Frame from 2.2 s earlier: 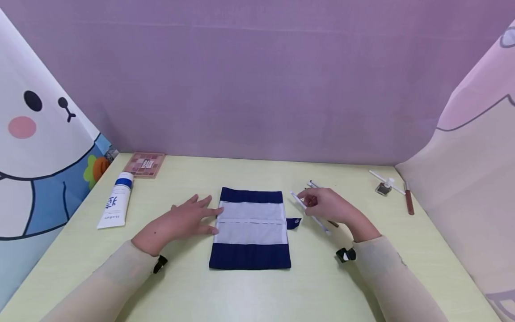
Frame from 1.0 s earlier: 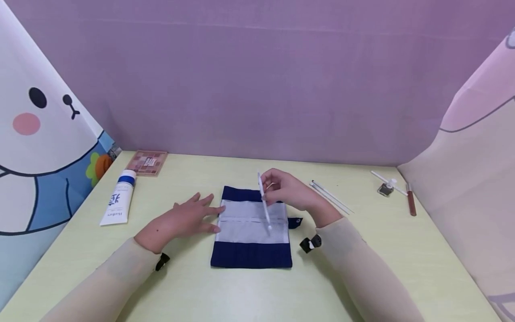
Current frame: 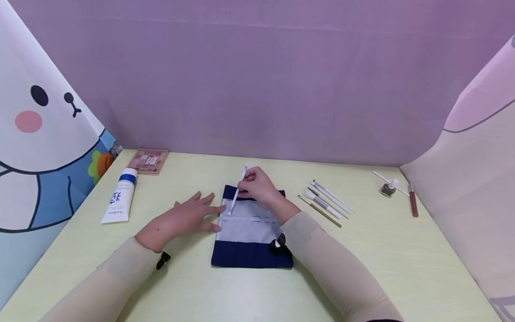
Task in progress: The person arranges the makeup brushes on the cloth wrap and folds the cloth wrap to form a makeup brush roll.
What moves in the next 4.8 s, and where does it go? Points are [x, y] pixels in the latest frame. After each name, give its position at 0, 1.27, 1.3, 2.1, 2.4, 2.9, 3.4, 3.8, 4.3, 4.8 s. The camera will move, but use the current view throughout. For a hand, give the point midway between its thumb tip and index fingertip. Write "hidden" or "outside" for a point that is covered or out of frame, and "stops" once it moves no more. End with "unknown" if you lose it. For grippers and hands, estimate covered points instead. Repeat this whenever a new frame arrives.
thin white makeup brush: [237, 191] [231, 210] [231, 210] [232, 222] stops
right hand: [239, 182] [229, 191] [229, 191] [229, 205] [230, 204] [240, 192] [265, 179] [288, 172] [305, 184] [306, 193]

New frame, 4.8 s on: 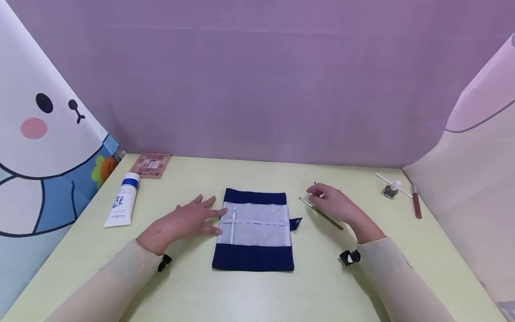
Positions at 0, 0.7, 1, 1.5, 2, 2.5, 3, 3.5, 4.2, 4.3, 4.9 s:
thin gold makeup brush: [321, 213] [318, 215] [319, 218] [321, 218] [315, 211] [300, 200] [273, 192] [257, 189] [249, 194] [249, 195] [246, 213]
right hand: [307, 195] [308, 206] [308, 209] [307, 209] [304, 199] [294, 187] [271, 180] [257, 177] [249, 180] [249, 181] [244, 194]

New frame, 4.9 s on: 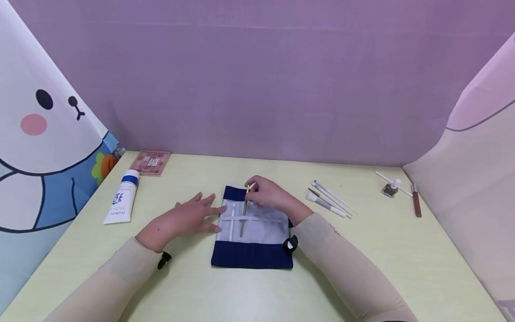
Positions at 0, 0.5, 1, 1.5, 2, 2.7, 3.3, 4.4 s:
thin gold makeup brush: [245, 211] [243, 222] stops
right hand: [243, 192] [241, 203] [242, 203] [263, 179] [294, 171] [315, 185] [317, 200] [313, 198]

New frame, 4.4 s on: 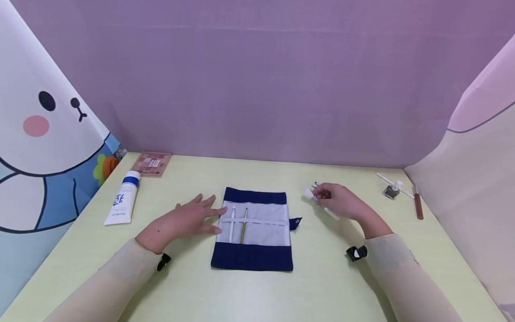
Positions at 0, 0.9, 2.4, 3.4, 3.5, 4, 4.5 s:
thick white fluffy makeup brush: [321, 204] [304, 199] [260, 193] [259, 203] [259, 204] [256, 221] [255, 229]
right hand: [313, 199] [298, 191] [258, 186] [258, 193] [257, 194] [254, 209] [257, 213]

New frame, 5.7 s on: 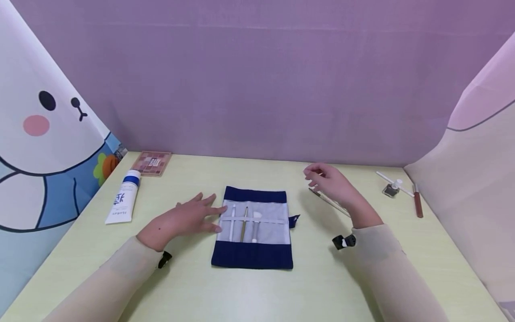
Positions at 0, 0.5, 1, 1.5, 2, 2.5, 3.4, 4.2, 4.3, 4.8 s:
slim cream brush with dark tip: [329, 202] [329, 202] [329, 202] [328, 201] [329, 203] [327, 205] [300, 174] [273, 182] [271, 185] [268, 196]
right hand: [304, 173] [318, 180] [319, 191] [318, 196] [317, 197] [316, 198] [297, 170] [272, 176] [271, 178] [265, 181]

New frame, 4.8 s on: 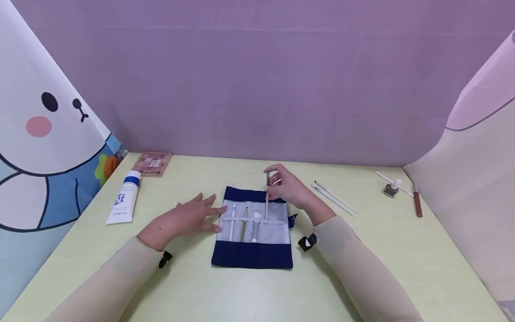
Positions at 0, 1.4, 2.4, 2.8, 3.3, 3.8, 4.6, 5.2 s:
slim cream brush with dark tip: [267, 196] [266, 223] stops
right hand: [264, 181] [267, 205] [289, 180] [305, 170] [320, 176] [322, 189] [321, 193] [318, 194]

